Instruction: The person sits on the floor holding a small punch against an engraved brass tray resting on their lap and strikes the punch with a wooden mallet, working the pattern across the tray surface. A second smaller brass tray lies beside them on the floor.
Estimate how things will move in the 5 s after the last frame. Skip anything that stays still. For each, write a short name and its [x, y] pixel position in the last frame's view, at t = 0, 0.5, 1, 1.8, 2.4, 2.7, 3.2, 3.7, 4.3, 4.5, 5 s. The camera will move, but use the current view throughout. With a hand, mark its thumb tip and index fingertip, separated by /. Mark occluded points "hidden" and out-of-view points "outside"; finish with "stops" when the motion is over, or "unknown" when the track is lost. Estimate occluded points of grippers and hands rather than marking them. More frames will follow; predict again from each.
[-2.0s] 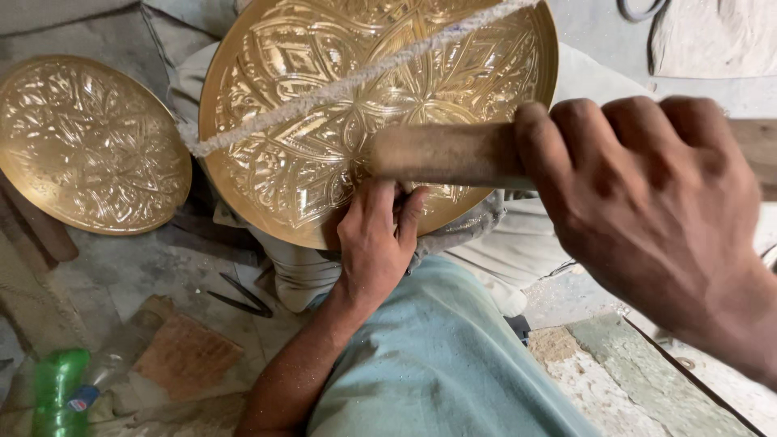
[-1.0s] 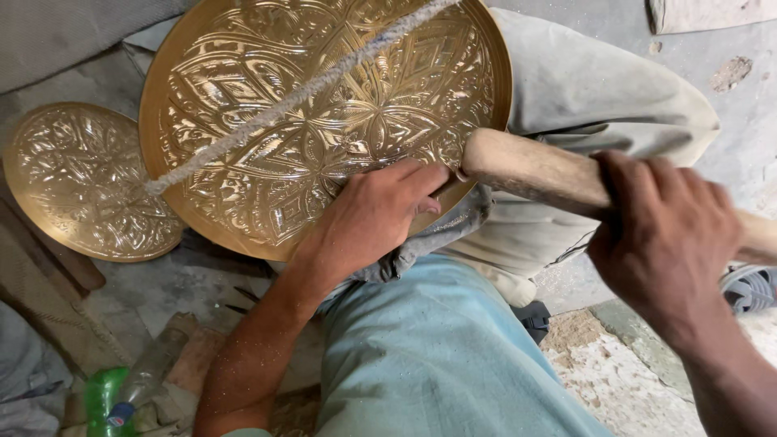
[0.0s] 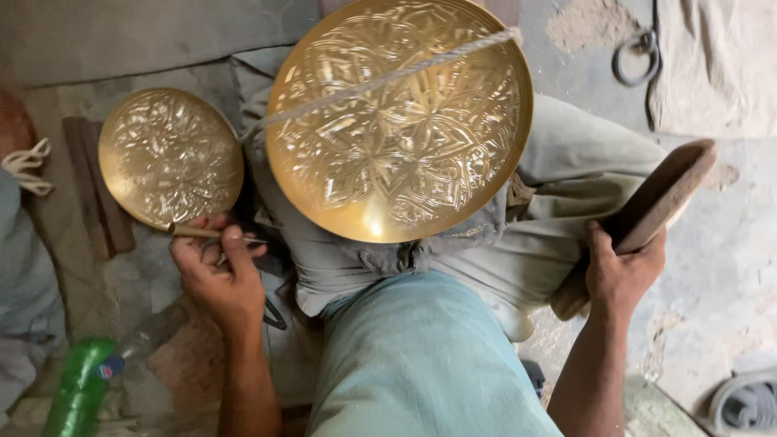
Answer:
wooden mallet: [637, 225] [630, 237] [626, 237] [639, 230] [484, 119] [422, 154] [398, 166] [404, 157] [438, 132] [359, 154] [378, 142]
small metal punch: [209, 233] [211, 282] [213, 319] [306, 237] [354, 206] hidden hidden hidden [376, 210] [371, 199] [376, 196]
left hand: [231, 226]/[206, 215] [291, 264]/[279, 255] [216, 294]/[214, 299] [337, 239]/[317, 232] [379, 199]/[367, 200] [382, 201]/[371, 198] [387, 201]/[383, 203] [394, 196]/[383, 201] [394, 197]/[385, 201] [397, 191]/[390, 203] [402, 190]/[389, 198]
right hand: [598, 223]/[627, 213] [588, 226]/[628, 212] [590, 231]/[633, 203] [592, 229]/[624, 216] [535, 111]/[491, 63] [380, 163]/[360, 137] [395, 159]/[388, 129] [398, 153]/[396, 124] [414, 140]/[411, 115] [409, 141]/[408, 114] [416, 128]/[392, 110]

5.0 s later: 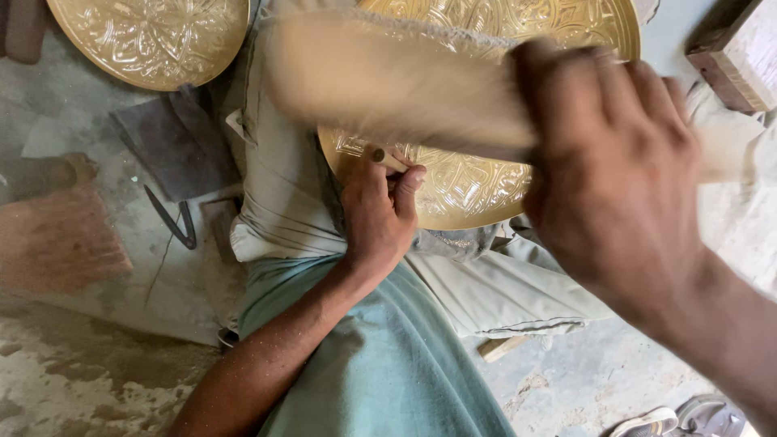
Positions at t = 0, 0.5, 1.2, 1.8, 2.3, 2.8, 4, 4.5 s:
wooden mallet: [486, 107] [552, 132] [539, 142] [513, 110] [552, 134] [588, 136] [532, 103] [569, 136]
small metal punch: [391, 161] [399, 166] [405, 169] [409, 171] [416, 174] [422, 177] [423, 176] [424, 191]
left hand: [421, 169]/[403, 170] [427, 172]/[410, 168] [432, 176]/[412, 176] [435, 179]/[420, 179] [437, 182]/[425, 174] [445, 182]/[426, 181] [447, 189]/[424, 189] [448, 196]/[427, 197]
right hand: [536, 115]/[529, 81] [583, 135]/[564, 106] [556, 150]/[591, 141] [574, 131]/[587, 113] [556, 118]/[569, 99] [566, 130]/[582, 107] [572, 100]/[556, 74] [548, 129]/[568, 123]

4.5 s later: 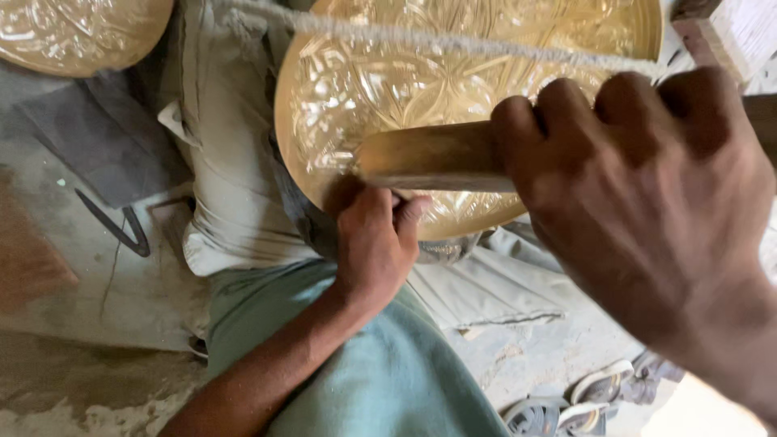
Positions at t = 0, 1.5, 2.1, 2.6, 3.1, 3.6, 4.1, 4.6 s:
wooden mallet: [565, 152] [659, 263] [619, 323] [638, 276] [550, 338] [568, 329] [600, 291] [588, 233]
small metal punch: [401, 195] [415, 158] [514, 226] [506, 204] [502, 252] [506, 220] [495, 217] [478, 180]
left hand: [427, 201]/[405, 202] [450, 195]/[428, 165] [491, 239]/[524, 221] [491, 228]/[527, 197] [486, 238]/[511, 248] [489, 238]/[517, 214] [479, 233]/[507, 213] [477, 207]/[486, 169]
right hand: [541, 143]/[564, 137] [591, 287]/[628, 274] [562, 327]/[597, 315] [595, 304]/[615, 280] [522, 330]/[558, 328] [520, 340]/[552, 336] [572, 297]/[596, 278] [604, 264]/[621, 233]

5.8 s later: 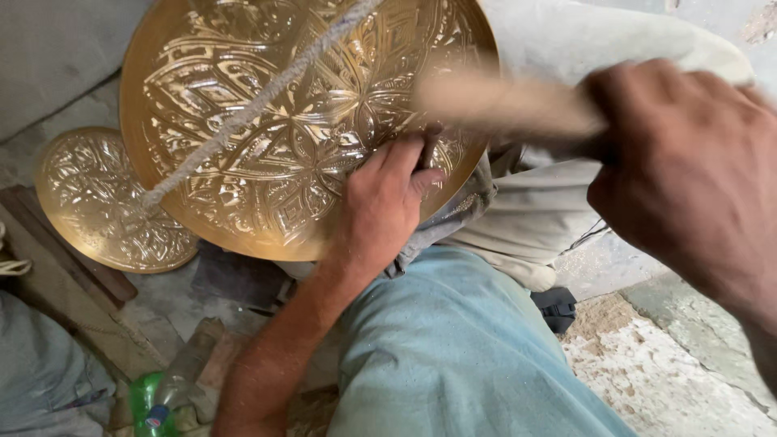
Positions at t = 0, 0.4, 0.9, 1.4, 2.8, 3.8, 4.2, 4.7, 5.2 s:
wooden mallet: [571, 119] [544, 112] [544, 97] [622, 210] [640, 190] [620, 243] [602, 229] [600, 204] [563, 153]
small metal punch: [429, 148] [399, 160] [408, 155] [471, 171] [435, 145] [495, 210] [492, 175] [491, 180] [424, 162]
left hand: [443, 174]/[425, 143] [427, 168]/[399, 164] [435, 165]/[408, 158] [469, 190]/[482, 165] [458, 178]/[439, 140] [468, 201]/[483, 200] [462, 191]/[494, 169] [456, 188]/[472, 170] [436, 184]/[423, 155]
right hand: [607, 133]/[611, 90] [569, 100]/[579, 75] [595, 109]/[584, 51] [621, 219]/[633, 178] [598, 239]/[645, 212] [551, 267]/[606, 237] [565, 254]/[616, 221] [579, 232]/[628, 205] [612, 191]/[616, 142]

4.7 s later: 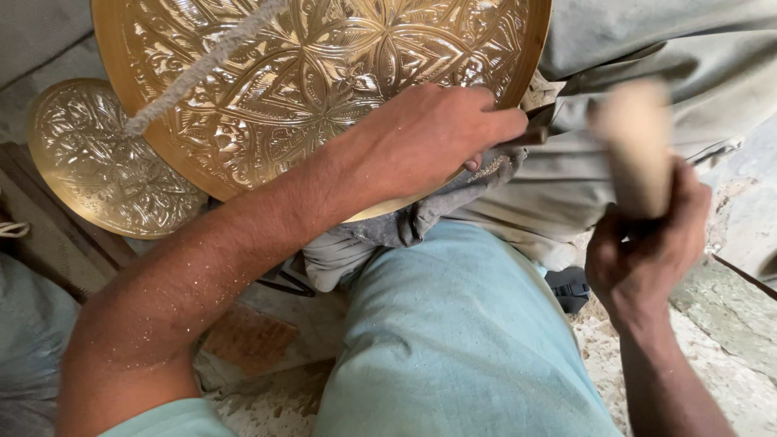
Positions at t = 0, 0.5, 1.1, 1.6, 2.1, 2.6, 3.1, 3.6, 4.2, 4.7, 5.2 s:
wooden mallet: [640, 170] [613, 102] [673, 167] [590, 197] [603, 157] [728, 113] [582, 213] [582, 165] [705, 32] [630, 45] [634, 119]
small metal punch: [522, 137] [448, 114] [511, 136] [523, 154] [512, 127] [465, 117] [505, 165] [478, 126] [414, 121] [408, 124] [411, 130]
left hand: [481, 147]/[502, 126] [461, 140]/[448, 105] [475, 157]/[497, 131] [481, 156]/[499, 141] [468, 149]/[483, 121] [463, 154]/[457, 116] [477, 156]/[493, 150] [461, 152]/[479, 118] [400, 142]/[418, 100] [407, 142]/[414, 106] [410, 144]/[422, 104]
right hand: [612, 202]/[675, 169] [667, 148]/[683, 85] [620, 215]/[646, 173] [592, 241]/[641, 203] [611, 201]/[648, 154] [655, 172]/[705, 108] [573, 246]/[606, 206] [603, 214]/[613, 161] [628, 113]/[675, 31] [617, 105]/[626, 38] [636, 111]/[620, 78]

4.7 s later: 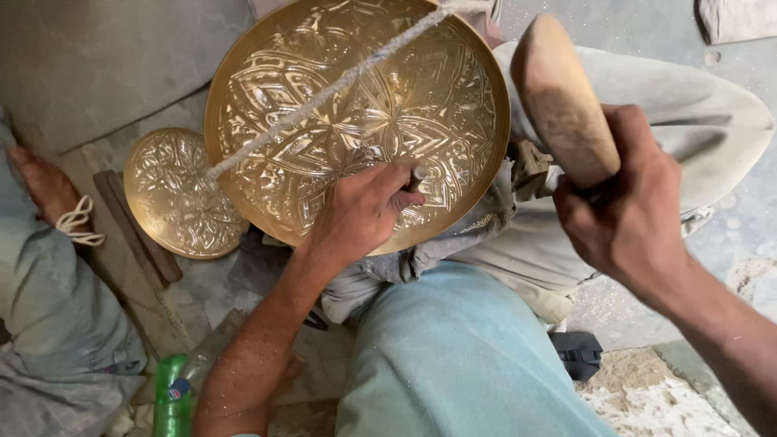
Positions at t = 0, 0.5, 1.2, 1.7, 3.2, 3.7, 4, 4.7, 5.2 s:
wooden mallet: [580, 134] [590, 188] [592, 163] [582, 201] [615, 175] [595, 169] [636, 146] [615, 121] [585, 155]
small metal punch: [413, 180] [414, 184] [420, 185] [421, 191] [432, 178] [462, 185] [469, 178] [449, 171] [445, 176]
left hand: [412, 194]/[417, 166] [414, 195]/[423, 165] [417, 201]/[429, 166] [410, 201]/[429, 168] [449, 206]/[442, 169] [461, 200]/[468, 165] [454, 200]/[465, 171] [451, 198]/[443, 166] [446, 197]/[442, 165]
right hand: [573, 177]/[578, 128] [593, 183]/[575, 156] [580, 196]/[606, 142] [589, 215]/[567, 156] [610, 219]/[638, 165] [641, 184]/[628, 147] [630, 201]/[650, 142] [623, 166]/[636, 112] [619, 168]/[613, 126]

